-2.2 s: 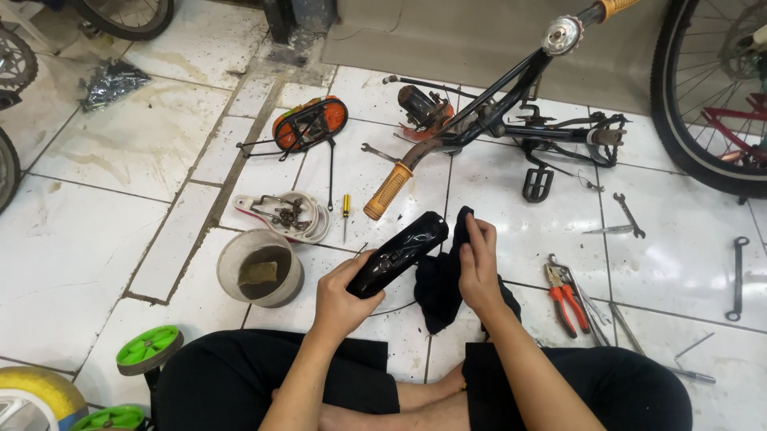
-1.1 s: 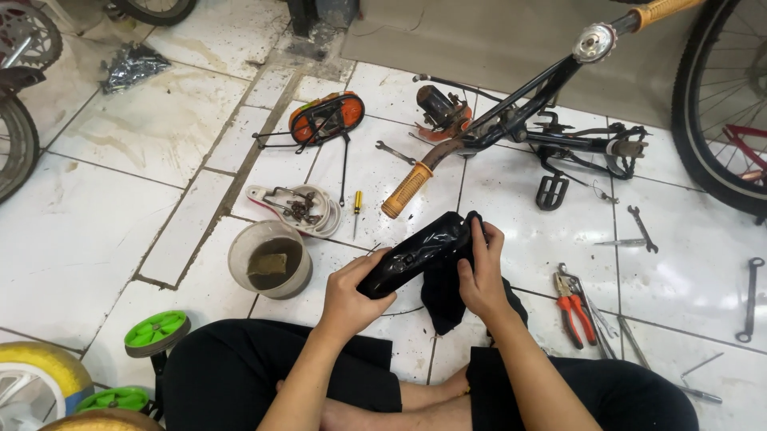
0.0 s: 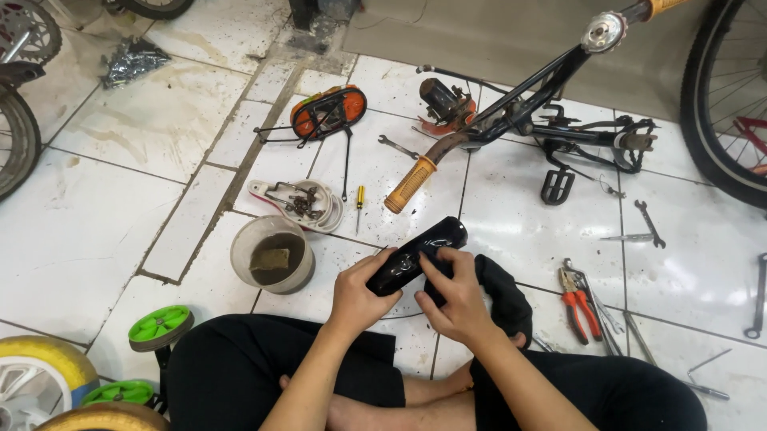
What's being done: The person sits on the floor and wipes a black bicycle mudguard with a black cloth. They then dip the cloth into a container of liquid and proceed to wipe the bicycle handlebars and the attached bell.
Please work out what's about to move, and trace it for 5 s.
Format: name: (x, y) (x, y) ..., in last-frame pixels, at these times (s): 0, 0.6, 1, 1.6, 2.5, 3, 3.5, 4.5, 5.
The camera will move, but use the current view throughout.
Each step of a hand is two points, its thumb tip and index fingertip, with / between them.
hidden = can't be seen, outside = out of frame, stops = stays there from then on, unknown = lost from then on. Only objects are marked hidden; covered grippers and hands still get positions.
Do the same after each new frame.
navy-black cloth: (501, 293) (443, 298) (444, 301) (449, 296) (449, 294) (450, 294) (449, 293) (503, 293) (504, 296)
right hand: (418, 294)/(416, 257) (460, 255)/(456, 225) (451, 262)/(447, 231) (465, 250)/(465, 222) (465, 250)/(465, 220) (462, 254)/(463, 221) (463, 253)/(465, 224) (441, 271)/(441, 237) (441, 270)/(438, 238)

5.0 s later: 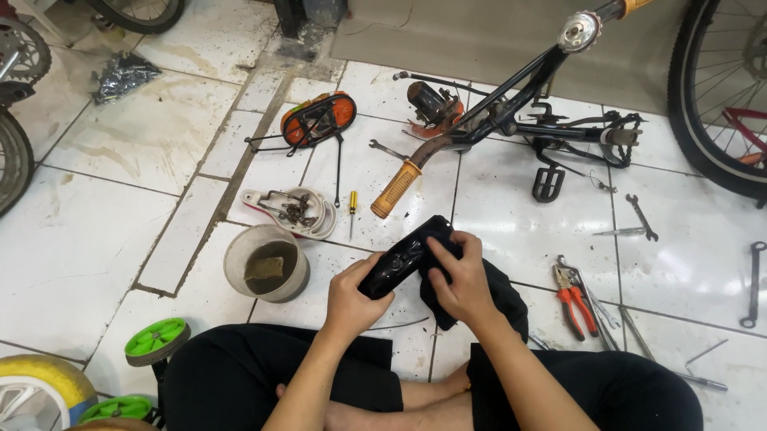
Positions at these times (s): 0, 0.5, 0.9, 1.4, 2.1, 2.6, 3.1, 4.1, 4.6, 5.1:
glossy black bicycle mudguard: (405, 256) (408, 259) (409, 249) (359, 277) (373, 284) (355, 265) (394, 240) (398, 273) (397, 266) (398, 267)
navy-black cloth: (495, 293) (441, 294) (447, 285) (462, 269) (460, 267) (472, 210) stops
charcoal-black cloth: (507, 309) (507, 309) (507, 309) (507, 309) (507, 309) (496, 308) (493, 236) (389, 237) (397, 241) (404, 251)
left hand: (388, 290)/(386, 252) (391, 294)/(389, 255) (385, 288)/(380, 250) (369, 251)/(383, 256) (370, 250)/(399, 272) (379, 269)/(363, 261) (380, 280)/(366, 246) (396, 286)/(388, 256) (388, 283)/(381, 250) (388, 292)/(382, 256)
right hand: (431, 271)/(427, 239) (459, 244)/(452, 219) (479, 235)/(469, 217) (504, 225)/(523, 202) (498, 228)/(522, 199) (480, 289)/(491, 267) (541, 221)/(560, 202) (430, 271)/(409, 227) (428, 272)/(407, 229) (442, 257)/(437, 219)

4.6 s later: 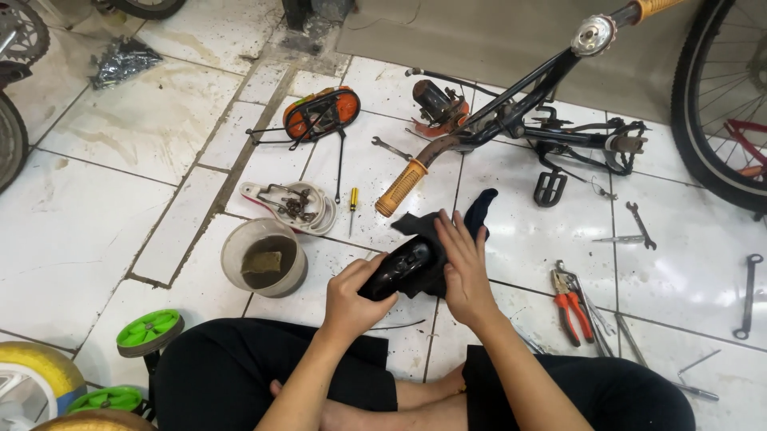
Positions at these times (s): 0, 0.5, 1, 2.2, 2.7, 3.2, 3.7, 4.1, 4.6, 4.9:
glossy black bicycle mudguard: (400, 266) (401, 267) (398, 272) (418, 263) (413, 257) (433, 252) (423, 245) (395, 285) (393, 281) (423, 257)
charcoal-black cloth: (425, 239) (431, 245) (430, 258) (509, 262) (493, 266) (476, 280) (496, 257) (426, 276) (416, 271) (400, 278)
left hand: (390, 283)/(385, 250) (390, 292)/(386, 255) (393, 293)/(389, 258) (397, 294)/(394, 258) (393, 288)/(389, 252) (397, 299)/(399, 252) (398, 289)/(389, 262) (404, 303)/(393, 266) (391, 308)/(390, 268) (388, 310)/(387, 261)
right hand: (433, 273)/(414, 229) (447, 259)/(443, 221) (440, 263)/(435, 232) (508, 231)/(500, 234) (529, 224)/(515, 227) (494, 222)/(484, 234) (520, 247)/(540, 235) (439, 263)/(440, 248) (421, 263)/(413, 239) (404, 293)/(392, 279)

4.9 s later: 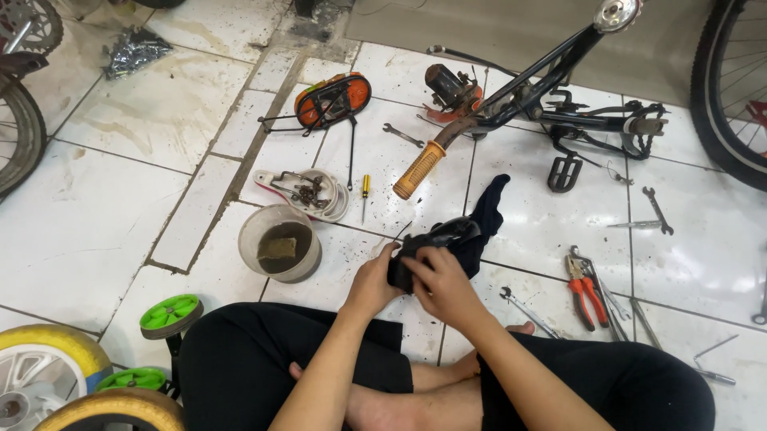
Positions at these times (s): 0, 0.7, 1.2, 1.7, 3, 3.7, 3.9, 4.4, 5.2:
glossy black bicycle mudguard: (434, 241) (424, 238) (435, 240) (406, 257) (427, 234) (435, 238) (435, 237) (394, 235) (459, 274)
charcoal-black cloth: (411, 261) (386, 264) (395, 262) (442, 233) (383, 259) (509, 229) (478, 242) (497, 286) (497, 286)
left hand: (399, 293)/(398, 245) (389, 290)/(383, 265) (390, 299)/(364, 244) (397, 295)/(372, 247) (387, 284)/(380, 260) (422, 264)/(415, 232) (431, 265)/(418, 232) (385, 241)/(396, 246) (421, 277)/(426, 278)
right hand: (416, 277)/(403, 263) (391, 294)/(381, 289) (403, 285)/(381, 275) (426, 265)/(428, 237) (386, 293)/(381, 278) (528, 214)/(536, 213) (478, 222)/(480, 211) (510, 231)/(514, 221) (499, 275)/(475, 281)

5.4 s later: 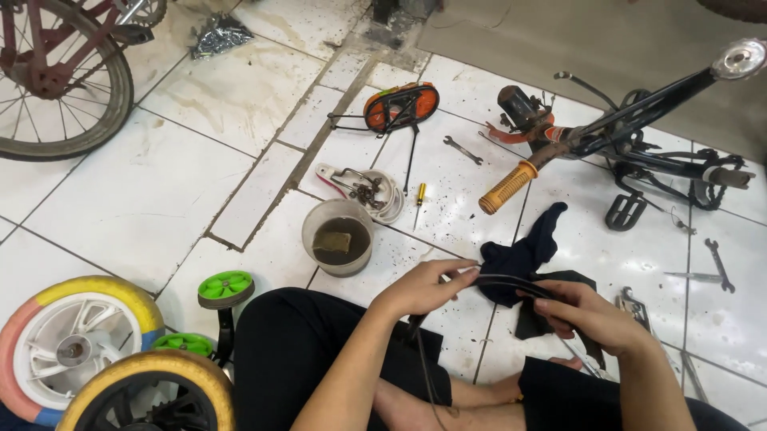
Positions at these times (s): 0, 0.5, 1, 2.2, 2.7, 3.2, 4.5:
glossy black bicycle mudguard: (509, 284) (465, 272) (457, 257) (374, 123) (355, 131) (378, 152) (378, 152)
black bicycle frame with handlebars and bell: (614, 141) (614, 141) (614, 141) (614, 141) (614, 141) (614, 141) (588, 138)
left hand: (473, 278)/(474, 271) (422, 233)/(446, 219) (414, 244)/(425, 235) unknown
right hand: (536, 304)/(522, 297) (471, 330)/(488, 298) (454, 310)/(472, 271) (369, 152)/(396, 130) (359, 167)/(380, 127) (475, 299)/(476, 294) (550, 274)/(559, 263)

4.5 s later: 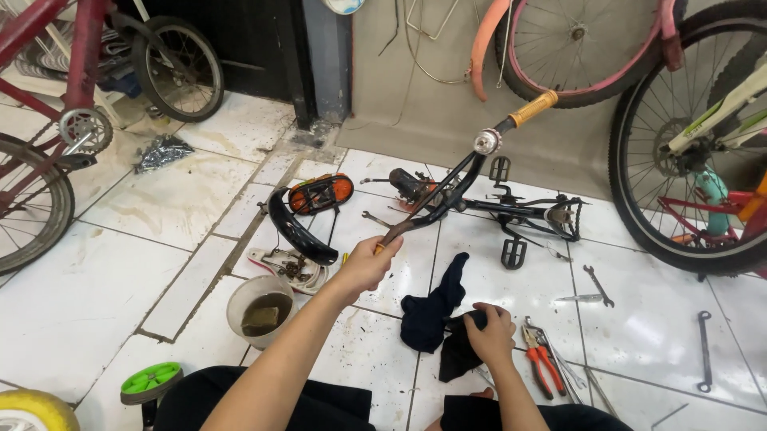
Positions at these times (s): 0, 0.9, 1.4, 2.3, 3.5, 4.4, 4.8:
black bicycle frame with handlebars and bell: (458, 201) (450, 214) (451, 228) (458, 214) (466, 237) (450, 255) (447, 253)
left hand: (399, 239)/(397, 257) (392, 262)/(392, 277) (387, 300)/(388, 310) (423, 314)/(406, 306) (384, 269)/(415, 252) (299, 262)/(370, 261) (297, 251)/(360, 255)
right hand: (467, 320)/(474, 308) (500, 269)/(512, 255) (567, 205)/(546, 210) (569, 221)/(557, 230) (578, 233)/(571, 241) (464, 331)/(459, 329) (429, 356)/(422, 330)

